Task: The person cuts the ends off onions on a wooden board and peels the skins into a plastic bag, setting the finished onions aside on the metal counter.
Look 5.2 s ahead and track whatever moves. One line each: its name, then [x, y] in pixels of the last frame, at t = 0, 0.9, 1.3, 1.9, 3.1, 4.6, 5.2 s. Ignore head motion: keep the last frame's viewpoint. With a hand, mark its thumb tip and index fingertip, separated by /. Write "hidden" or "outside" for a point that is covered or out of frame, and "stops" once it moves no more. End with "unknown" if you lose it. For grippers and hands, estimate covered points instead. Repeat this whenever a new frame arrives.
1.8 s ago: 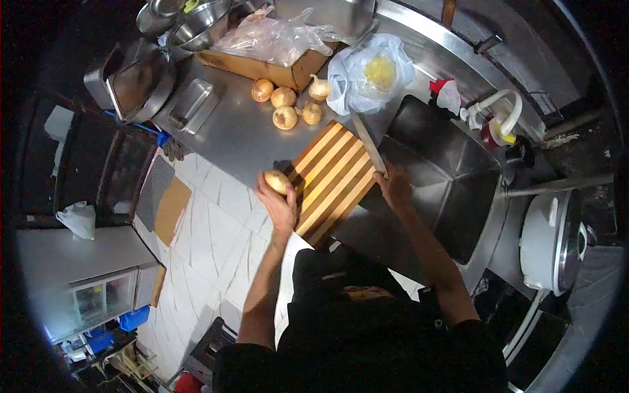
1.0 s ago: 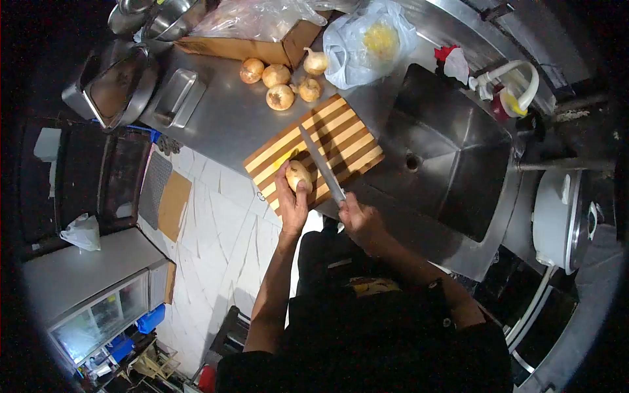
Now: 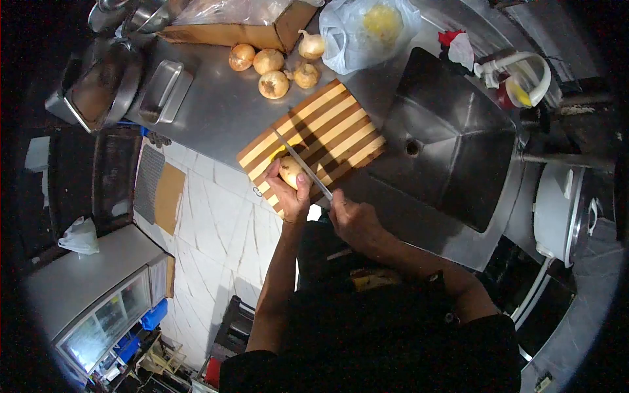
onion: [291, 172] [294, 172] [288, 175] [300, 162] [290, 165] [288, 163] [265, 176]
white-handled kitchen knife: [308, 172] [310, 172] [300, 153] [334, 139] [300, 152] [300, 150] [311, 149]
cut onion end: hidden hidden [314, 159] [340, 134] stops
left hand: [302, 171]/[277, 159] [305, 171]/[283, 156] [293, 177]/[269, 162] [314, 165]/[285, 147] [299, 163]/[276, 152] [284, 161]/[282, 154] [273, 174]/[257, 162]
right hand: [333, 207]/[337, 203] [325, 201]/[332, 192] [319, 188]/[327, 179] [351, 173]/[357, 164] [319, 193]/[326, 184] [318, 191]/[323, 181] [333, 172]/[341, 159]

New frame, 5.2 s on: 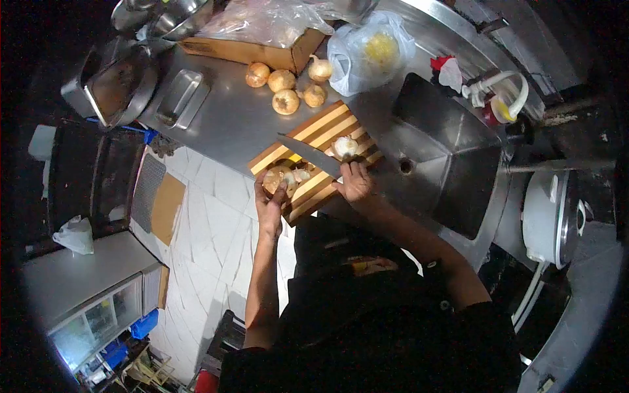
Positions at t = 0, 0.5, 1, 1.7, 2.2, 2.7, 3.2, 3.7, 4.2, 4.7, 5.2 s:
onion: [276, 181] [289, 159] [367, 62] [370, 55] [368, 49] [363, 49] [375, 41] [388, 34] [392, 57] [392, 64] [385, 62]
white-handled kitchen knife: [318, 159] [342, 168] [342, 168] [342, 168] [342, 168] [342, 168] [340, 161] [408, 100] [395, 44] [395, 28] [392, 39]
cut onion end: [344, 147] [357, 123] hidden hidden hidden hidden hidden hidden hidden hidden hidden
left hand: [284, 179]/[269, 168] [298, 160]/[280, 144] [374, 57]/[364, 53] [375, 56]/[366, 48] [359, 43]/[363, 40] [350, 41]/[368, 40] [354, 25]/[383, 34] [359, 4]/[395, 24] [377, 37]/[389, 46] [378, 44]/[391, 54] [370, 41]/[385, 49]
right hand: [337, 180]/[344, 168] [351, 127]/[354, 118] [406, 56]/[406, 44] [388, 41]/[389, 39] [397, 51]/[395, 55] [399, 54]/[396, 47] [352, 189]/[347, 160] [410, 133]/[408, 128] [407, 72]/[417, 46] [405, 59]/[409, 42] [403, 62]/[408, 45]

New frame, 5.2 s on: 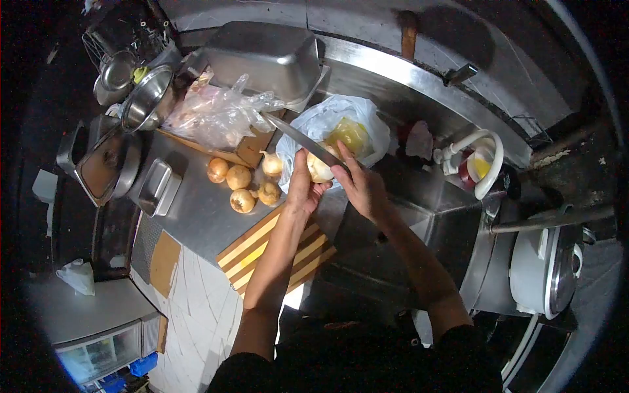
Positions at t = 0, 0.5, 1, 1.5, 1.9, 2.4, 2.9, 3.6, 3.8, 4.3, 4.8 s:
onion: [320, 165] [323, 169] [315, 163] [308, 158] [314, 155] [311, 154] [312, 150] [302, 161] [306, 158] [308, 156] [313, 164]
white-handled kitchen knife: [314, 148] [312, 140] [339, 121] [335, 121] [342, 117] [325, 131] [299, 157] [330, 116] [320, 121] [296, 149] [320, 127]
left hand: [302, 144]/[322, 147] [305, 149]/[323, 153] [303, 153]/[314, 147] [294, 147]/[310, 145] [314, 166]/[305, 137] [294, 142]/[313, 141] [294, 144]/[311, 142] [283, 156]/[303, 147] [290, 154]/[308, 144] [292, 146]/[304, 143] [300, 159]/[314, 149]
right hand: [334, 169]/[344, 141] [335, 162]/[338, 150] [352, 146]/[343, 135] [348, 140]/[358, 126] [355, 144]/[356, 128] [338, 158]/[342, 130] [321, 175]/[328, 138] [350, 136]/[350, 130] [341, 139]/[344, 125] [320, 169]/[326, 136] [341, 142]/[337, 137]

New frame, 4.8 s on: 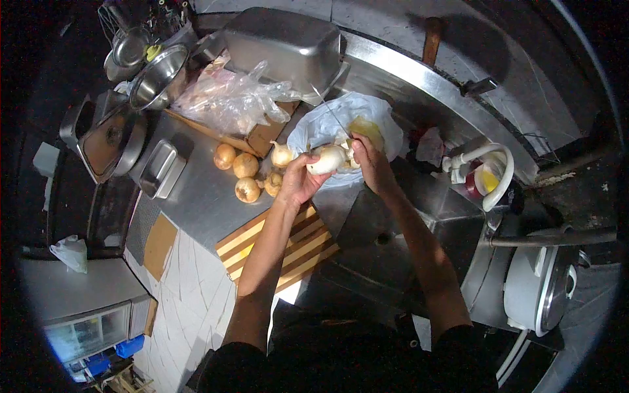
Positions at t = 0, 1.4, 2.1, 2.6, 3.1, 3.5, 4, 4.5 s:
onion: [326, 159] [321, 164] [278, 153] [317, 164] [324, 160] [319, 157] [333, 144] [356, 154]
white-handled kitchen knife: [339, 123] [347, 118] [308, 238] [305, 233] stops
left hand: [314, 153]/[328, 145] [314, 158]/[324, 150] [263, 148]/[281, 137] [312, 158]/[315, 145] [328, 160]/[323, 144] [317, 164]/[315, 138] [329, 139]/[323, 128] [318, 135]/[314, 131]
right hand: [357, 140]/[352, 135] [361, 136]/[356, 134] [321, 244]/[319, 215] [326, 161]/[327, 152] [349, 128]/[348, 128] [366, 118]/[365, 117] [335, 147]/[340, 127] [373, 146]/[355, 139]

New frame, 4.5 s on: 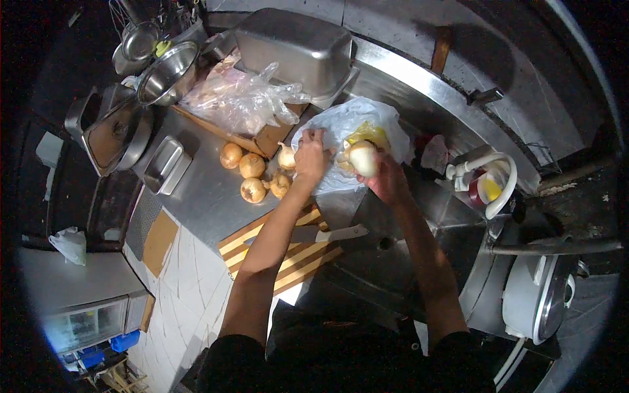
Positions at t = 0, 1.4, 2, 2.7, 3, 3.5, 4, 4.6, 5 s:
left hand: [326, 138]/[322, 134] [346, 155]/[342, 148] [343, 141]/[338, 140] [353, 162]/[353, 141] [346, 153]/[349, 135] [348, 154]/[347, 139] [349, 151]/[348, 137] [341, 145]/[342, 142] [330, 133]/[338, 132]
right hand: [381, 151]/[363, 144] [354, 159]/[357, 137] [359, 163]/[362, 135] [372, 159]/[366, 134] [375, 153]/[364, 137] [373, 153]/[362, 140] [377, 149]/[360, 143] [366, 159]/[358, 142] [371, 165]/[363, 140]

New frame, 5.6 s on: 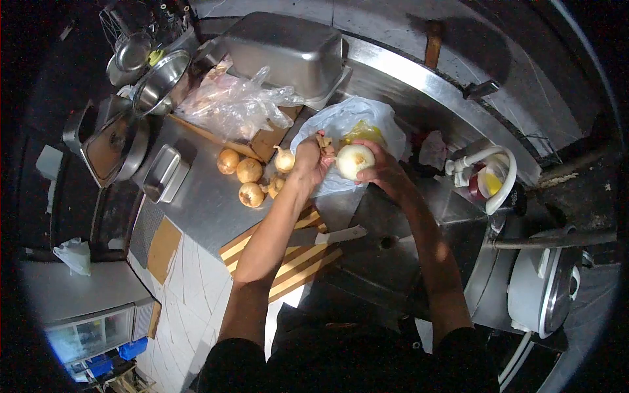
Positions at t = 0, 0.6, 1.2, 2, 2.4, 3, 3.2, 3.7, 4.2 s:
onion: [355, 162] [361, 161] [362, 160] [369, 160] [366, 159] [356, 158] stops
left hand: [315, 134]/[321, 130] [346, 164]/[344, 146] [347, 163]/[347, 158] [335, 150]/[332, 135] [350, 165]/[357, 143] [338, 158]/[338, 153] [337, 155]/[338, 149] [342, 160]/[345, 150] [338, 151]/[332, 145]
right hand: [363, 172]/[355, 141] [369, 163]/[359, 141] [370, 162]/[363, 141] [369, 176]/[373, 147] [378, 152]/[363, 140] [366, 157]/[353, 137] [365, 161]/[359, 134] [363, 163]/[354, 138] [363, 166]/[354, 140]

